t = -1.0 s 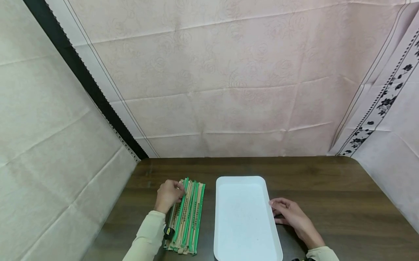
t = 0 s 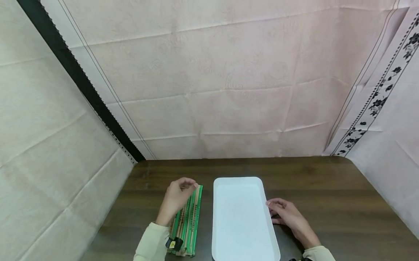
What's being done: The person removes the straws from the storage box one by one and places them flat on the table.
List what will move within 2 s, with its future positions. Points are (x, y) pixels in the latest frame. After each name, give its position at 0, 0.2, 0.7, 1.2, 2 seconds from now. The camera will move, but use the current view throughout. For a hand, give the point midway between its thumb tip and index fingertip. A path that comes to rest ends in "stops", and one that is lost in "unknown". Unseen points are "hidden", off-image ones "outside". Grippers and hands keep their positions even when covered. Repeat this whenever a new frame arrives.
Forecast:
left hand: (195, 185) (201, 188) (209, 199) (211, 204) (213, 204)

